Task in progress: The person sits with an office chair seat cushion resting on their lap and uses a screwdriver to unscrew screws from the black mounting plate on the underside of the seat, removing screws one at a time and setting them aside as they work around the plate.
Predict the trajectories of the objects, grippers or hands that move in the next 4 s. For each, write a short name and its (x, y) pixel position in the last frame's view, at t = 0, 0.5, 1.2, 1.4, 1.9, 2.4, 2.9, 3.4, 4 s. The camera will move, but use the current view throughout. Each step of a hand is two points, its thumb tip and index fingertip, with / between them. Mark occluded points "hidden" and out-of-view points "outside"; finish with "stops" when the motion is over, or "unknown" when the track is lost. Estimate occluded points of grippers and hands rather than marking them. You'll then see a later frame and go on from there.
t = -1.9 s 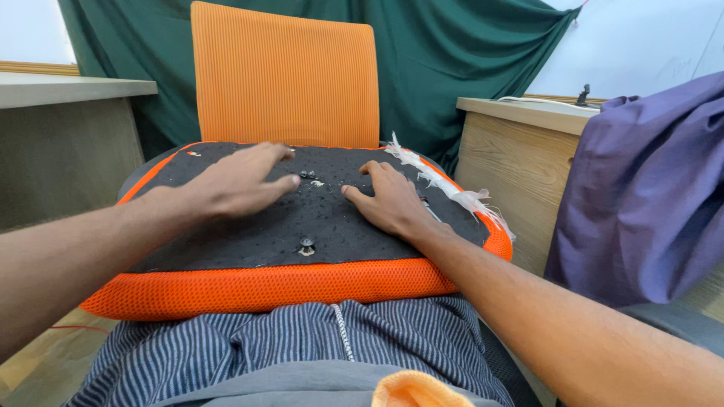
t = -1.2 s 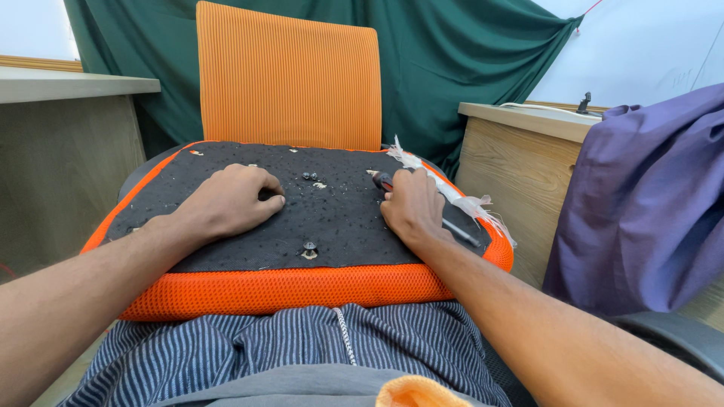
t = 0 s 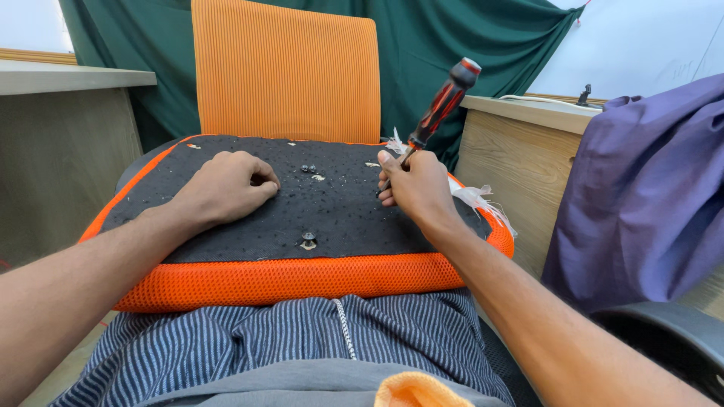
orange seat cushion with black underside: (300, 214) (300, 209) (301, 198) stops
red and black screwdriver: (422, 133) (458, 157) (416, 138) (407, 139) (369, 147) (361, 145) (344, 137) (344, 136) (303, 126)
small dark screw: (308, 239) (308, 239) (308, 239) (308, 239) (304, 221) (302, 222) (299, 221) hidden hidden
left hand: (269, 188)/(271, 185) (220, 271)/(252, 212) (239, 251)/(228, 217) (245, 250)/(230, 217) (306, 220)/(291, 218) (303, 218)/(298, 202) (308, 218)/(300, 205) stops
right hand: (382, 152)/(384, 183) (402, 175)/(398, 190) (374, 165)/(380, 180) (368, 166)/(376, 184) (321, 171)/(322, 188) (320, 169)/(327, 188) (305, 166)/(318, 182) (305, 170)/(319, 192) (289, 172)/(310, 169)

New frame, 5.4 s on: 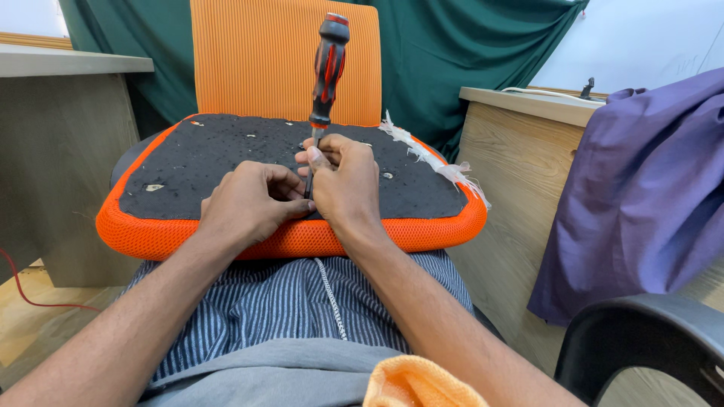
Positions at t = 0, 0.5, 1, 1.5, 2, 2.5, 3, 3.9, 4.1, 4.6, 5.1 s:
red and black screwdriver: (321, 113) (327, 116) (329, 116) (328, 116) (333, 118) (335, 119) (331, 118) (339, 122) (334, 119) (333, 120) (327, 117)
right hand: (310, 149)/(307, 145) (309, 150)/(316, 153) (311, 148)/(313, 147) (309, 155)/(312, 146) (313, 153)/(314, 149) (318, 152)/(315, 148) (314, 155)/(312, 153) (319, 156)/(316, 152) (315, 160)/(321, 160) stops

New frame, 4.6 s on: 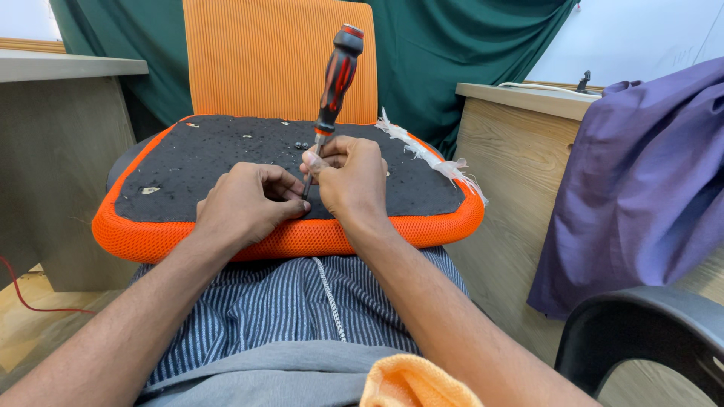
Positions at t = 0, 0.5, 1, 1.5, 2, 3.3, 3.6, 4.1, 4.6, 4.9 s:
red and black screwdriver: (326, 118) (319, 115) (330, 119) (327, 120) (325, 120) (306, 115) (315, 117) (316, 117) (314, 114) (301, 110)
left hand: (303, 210)/(297, 196) (305, 209)/(299, 195) (305, 210)/(298, 196) (303, 210)/(299, 197) (302, 208)/(299, 196) (306, 205)/(297, 197) (309, 187)/(298, 181) (312, 186)/(304, 180) (308, 183)/(304, 173) (305, 182)/(304, 174)
right hand: (306, 155)/(312, 156) (301, 156)/(313, 160) (307, 160)/(314, 157) (311, 160)/(310, 155) (311, 155)/(308, 151) (299, 159)/(307, 156) (299, 159)/(313, 156) (319, 104)/(310, 102) (301, 103)/(312, 100) (296, 98)/(281, 98)

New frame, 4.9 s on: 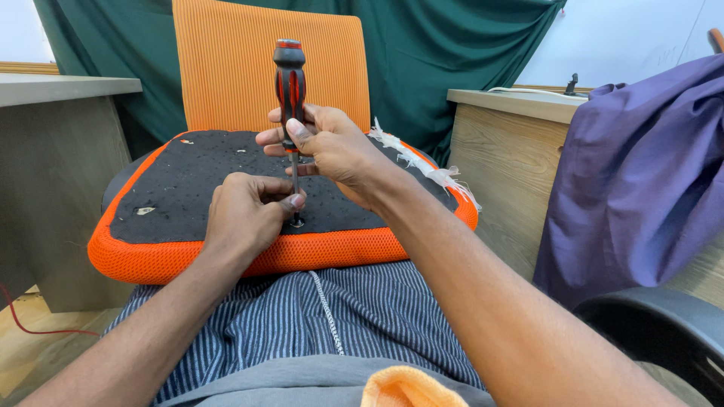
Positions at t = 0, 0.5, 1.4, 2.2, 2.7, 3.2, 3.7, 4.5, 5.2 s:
orange seat cushion with black underside: (286, 199) (286, 199) (286, 199) (286, 199) (286, 199) (283, 206) (279, 208) (284, 233) (290, 240)
red and black screwdriver: (293, 129) (303, 131) (311, 133) (305, 130) (385, 86) (445, 171) (508, 198) (472, 173) (423, 116)
small dark screw: (296, 222) (294, 223) (296, 224) (295, 223) (305, 263) stops
left hand: (299, 199)/(299, 191) (299, 202)/(302, 191) (300, 202)/(306, 198) (302, 199)/(306, 196) (245, 185)/(245, 176) (154, 202)/(112, 199) (87, 191)/(92, 224) (132, 191)/(113, 229) (412, 204)/(411, 182)
right hand: (287, 118)/(273, 117) (298, 137)/(305, 142) (305, 120)/(303, 122) (294, 108)/(290, 105) (364, 103)/(372, 103) (431, 184)/(451, 172) (464, 182)/(480, 186) (449, 176)/(465, 181) (397, 72)/(403, 76)

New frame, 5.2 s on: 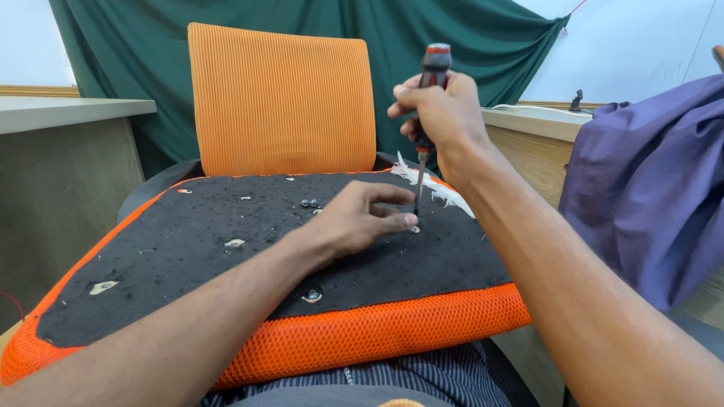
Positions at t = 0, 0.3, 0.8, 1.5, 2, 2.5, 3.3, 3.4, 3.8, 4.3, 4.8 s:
orange seat cushion with black underside: (292, 260) (292, 260) (292, 260) (292, 260) (292, 260) (292, 260) (294, 259) (296, 255) (298, 244) stops
red and black screwdriver: (427, 133) (423, 144) (457, 152) (468, 174) (467, 176) (465, 180) (521, 205) (516, 203) (467, 175) (266, 139) (227, 159)
small dark screw: (313, 203) (313, 203) (313, 203) hidden hidden (299, 189) (125, 217) (128, 214) (139, 211) (141, 252) (121, 256)
left hand: (417, 222)/(416, 199) (418, 221)/(418, 215) (421, 226)/(424, 216) (321, 217)/(317, 220) (315, 207)/(317, 204) (310, 175)/(300, 178) (124, 188)/(133, 221) (127, 187)/(134, 215) (139, 187)/(143, 204) (145, 238)/(138, 246) (123, 259)/(123, 252)
right hand: (400, 90)/(405, 94) (399, 112)/(410, 129) (434, 136)/(447, 164) (458, 144)/(455, 164) (456, 145)/(451, 166) (469, 138)/(452, 164) (479, 207)/(497, 218) (475, 204)/(496, 213) (443, 179)/(463, 180) (230, 94)/(257, 125) (217, 191)/(225, 192)

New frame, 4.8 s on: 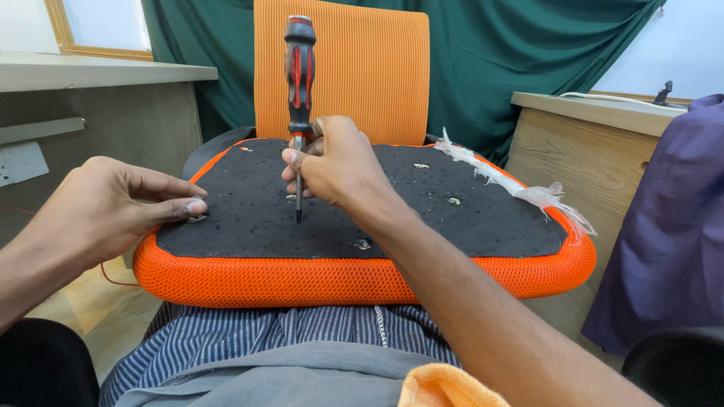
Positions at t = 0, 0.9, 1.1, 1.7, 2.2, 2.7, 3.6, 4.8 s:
red and black screwdriver: (299, 121) (243, 112) (242, 110) (219, 101) (211, 96) (197, 97) (202, 97) (213, 101)
left hand: (198, 207)/(197, 201) (199, 215)/(198, 209) (199, 216)/(198, 209) (199, 216)/(198, 211) (202, 216)/(192, 220) (203, 210)/(201, 214) (205, 214)/(200, 220) (205, 216)/(195, 224)
right hand: (286, 151)/(293, 154) (212, 131)/(225, 126) (213, 127)/(225, 119) (191, 125)/(216, 122) (179, 131)/(211, 125) (172, 142)/(193, 148) (194, 140)/(194, 140) (200, 149)/(199, 144)

